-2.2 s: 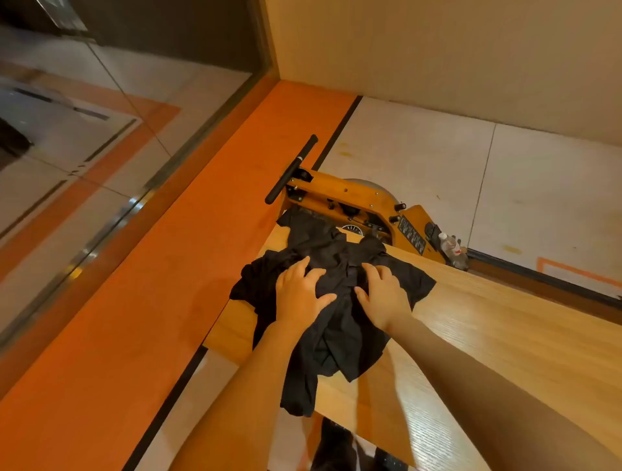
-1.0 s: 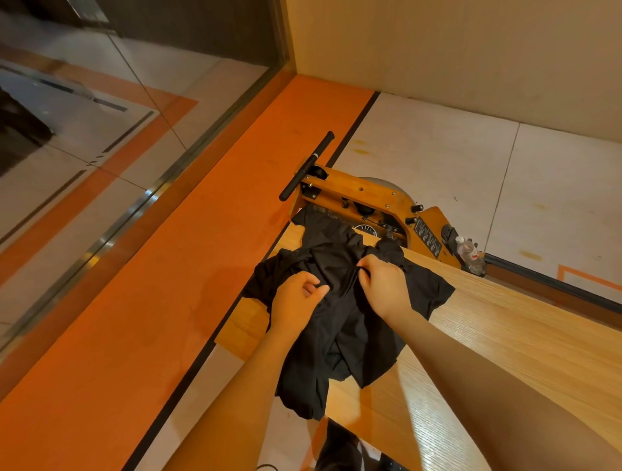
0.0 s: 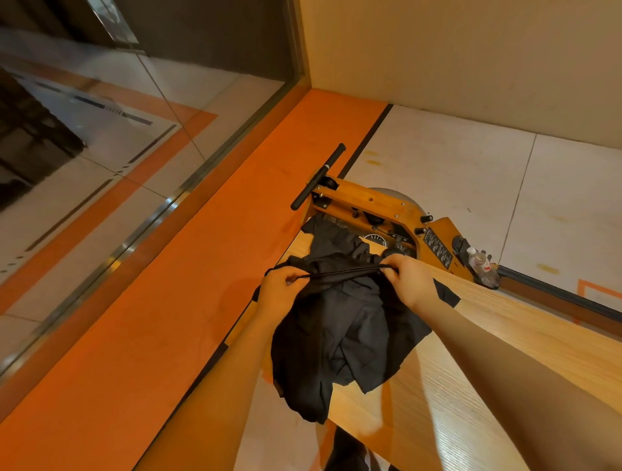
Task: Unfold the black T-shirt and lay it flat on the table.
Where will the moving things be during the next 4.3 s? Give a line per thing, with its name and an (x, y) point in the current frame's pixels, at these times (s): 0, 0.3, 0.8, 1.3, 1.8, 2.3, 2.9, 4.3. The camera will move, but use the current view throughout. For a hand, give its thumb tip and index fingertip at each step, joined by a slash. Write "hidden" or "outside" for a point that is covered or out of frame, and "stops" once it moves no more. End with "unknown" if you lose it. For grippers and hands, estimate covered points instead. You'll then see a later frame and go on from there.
black sleeveless T-shirt: (340, 296) (345, 275) (349, 294) (350, 292) (361, 304) (360, 299) (366, 275) outside
left hand: (306, 279)/(308, 275) (295, 251)/(300, 255) (281, 264)/(284, 268) (266, 265)/(270, 262) (362, 276)/(366, 252) (346, 263)/(346, 265) (326, 231)/(328, 220) outside
right hand: (383, 266)/(380, 267) (389, 231)/(385, 230) (411, 271)/(413, 277) (424, 258)/(423, 266) (373, 272)/(371, 277) (393, 285)/(397, 289) (453, 226)/(449, 229) outside

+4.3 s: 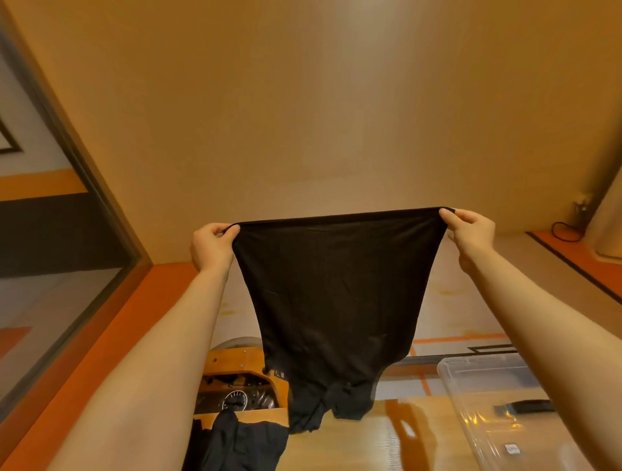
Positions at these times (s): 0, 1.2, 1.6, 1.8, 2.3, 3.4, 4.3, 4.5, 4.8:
black sleeveless T-shirt: (335, 301) (365, 457) outside outside outside outside stops
left hand: (235, 225)/(233, 227) (240, 431)/(243, 427) outside outside outside (275, 429)/(273, 434) outside outside outside
right hand: (440, 210)/(442, 208) (497, 445)/(491, 456) outside outside outside (439, 419)/(439, 426) outside outside outside

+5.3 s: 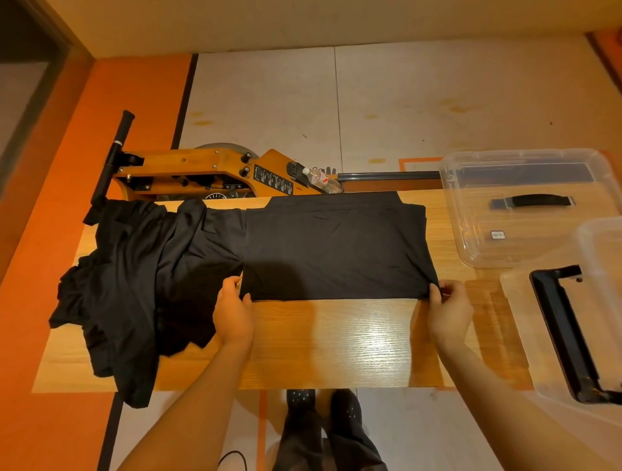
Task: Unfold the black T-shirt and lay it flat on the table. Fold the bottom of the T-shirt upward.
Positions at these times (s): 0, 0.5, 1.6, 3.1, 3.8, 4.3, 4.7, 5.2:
black sleeveless T-shirt: (336, 249) (337, 271) (344, 298) (345, 297) (341, 281) stops
left hand: (246, 293)/(239, 280) (238, 326)/(235, 317) (246, 352)/(240, 344) (244, 270)/(245, 268) (252, 223)/(250, 216) (292, 226)/(286, 203) (268, 227)/(260, 218) (264, 224)/(262, 224)
right hand: (435, 285)/(436, 284) (444, 321)/(446, 320) (459, 347)/(457, 350) (439, 265)/(444, 259) (418, 222)/(428, 212) (368, 221)/(388, 201) (413, 220)/(420, 214) (420, 216)/(422, 218)

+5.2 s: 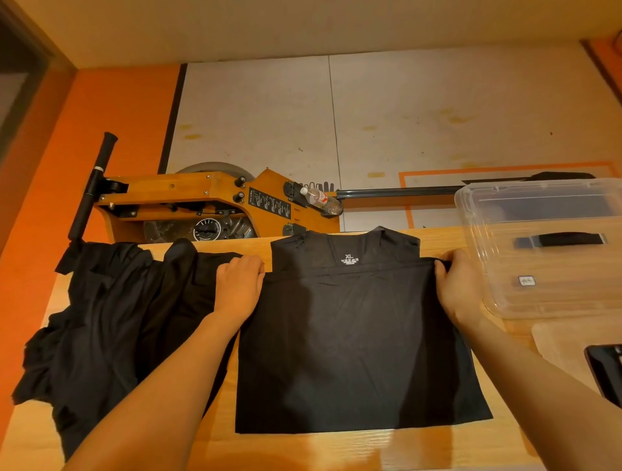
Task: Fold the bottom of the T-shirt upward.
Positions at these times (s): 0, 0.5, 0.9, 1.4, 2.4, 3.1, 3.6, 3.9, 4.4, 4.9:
black sleeveless T-shirt: (354, 337) (354, 335) (354, 324) (353, 318) (353, 312) (352, 316) (354, 318) (354, 319) (353, 339) (358, 355)
left hand: (263, 271)/(261, 271) (260, 268)/(259, 266) (257, 243)/(257, 240) (257, 234)/(254, 229) (265, 341)/(252, 323) (249, 395)/(238, 387) (238, 396)/(238, 399) (244, 399)/(239, 397) (236, 430)/(226, 427) (232, 430)/(232, 430)
right hand: (439, 259)/(441, 261) (446, 253)/(448, 248) (444, 231)/(446, 226) (440, 227)/(444, 222) (416, 344)/(426, 321) (477, 386)/(481, 385) (487, 393)/(481, 394) (488, 393)/(486, 391) (500, 420)/(502, 415) (499, 417)/(494, 408)

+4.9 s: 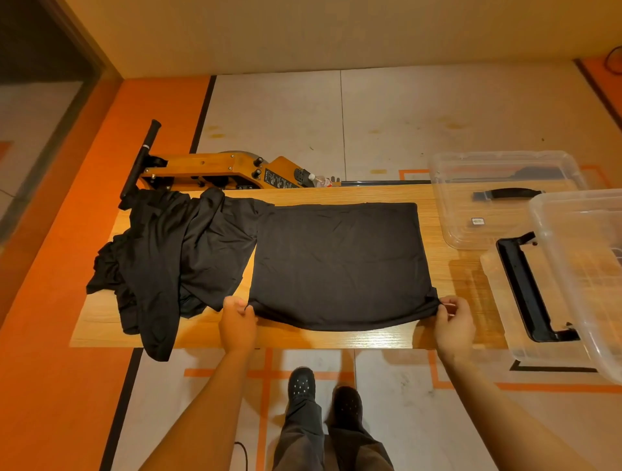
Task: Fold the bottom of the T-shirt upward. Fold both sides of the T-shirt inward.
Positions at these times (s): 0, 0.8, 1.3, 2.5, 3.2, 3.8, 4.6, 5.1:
black sleeveless T-shirt: (342, 266) (339, 236) (335, 235) (339, 225) (341, 225) (343, 224) stops
left hand: (246, 310)/(246, 308) (245, 221)/(249, 214) (258, 203)/(257, 202) (335, 229)/(333, 227) (338, 232)/(338, 231) (324, 226)/(333, 222) (333, 200)/(326, 200) (335, 204)/(335, 204)
right hand: (444, 307)/(442, 302) (430, 219)/(431, 216) (420, 202)/(420, 204) (344, 232)/(345, 230) (347, 232)/(346, 229) (349, 231)/(349, 229) (354, 227)/(354, 220) (362, 225)/(363, 220)

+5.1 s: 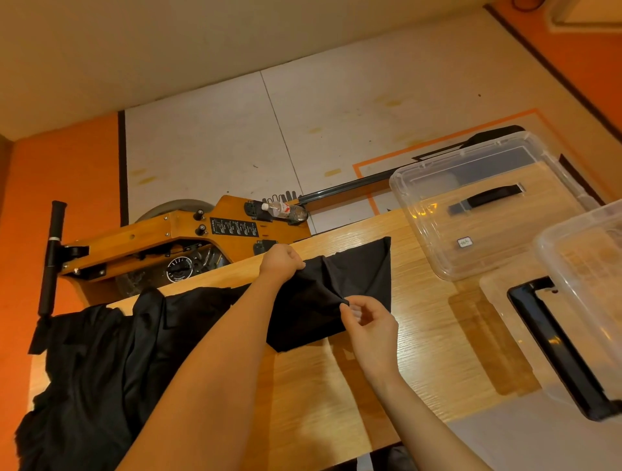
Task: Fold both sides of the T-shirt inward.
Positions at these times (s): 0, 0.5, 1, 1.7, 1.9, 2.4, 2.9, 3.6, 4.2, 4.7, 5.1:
black sleeveless T-shirt: (323, 295) (325, 291) (328, 288) (318, 262) (315, 241) (291, 211) (275, 210) (300, 275) (317, 339) (328, 351) (333, 364)
left hand: (301, 265)/(301, 266) (288, 260)/(298, 264) (290, 266)/(297, 258) (262, 227)/(258, 230) (239, 205)/(236, 209) (176, 177)/(174, 165) (157, 166)/(154, 159) (227, 295)/(227, 290) (278, 422)/(276, 423) (293, 443)/(296, 442) (296, 436)/(297, 445)
right hand: (343, 308)/(343, 301) (368, 302)/(367, 297) (391, 290)/(389, 285) (391, 237)/(386, 230) (390, 203)/(384, 195) (366, 134)/(361, 127) (337, 120)/(332, 113) (371, 264)/(365, 262) (394, 366)/(390, 367) (407, 393)/(404, 398) (416, 403)/(407, 396)

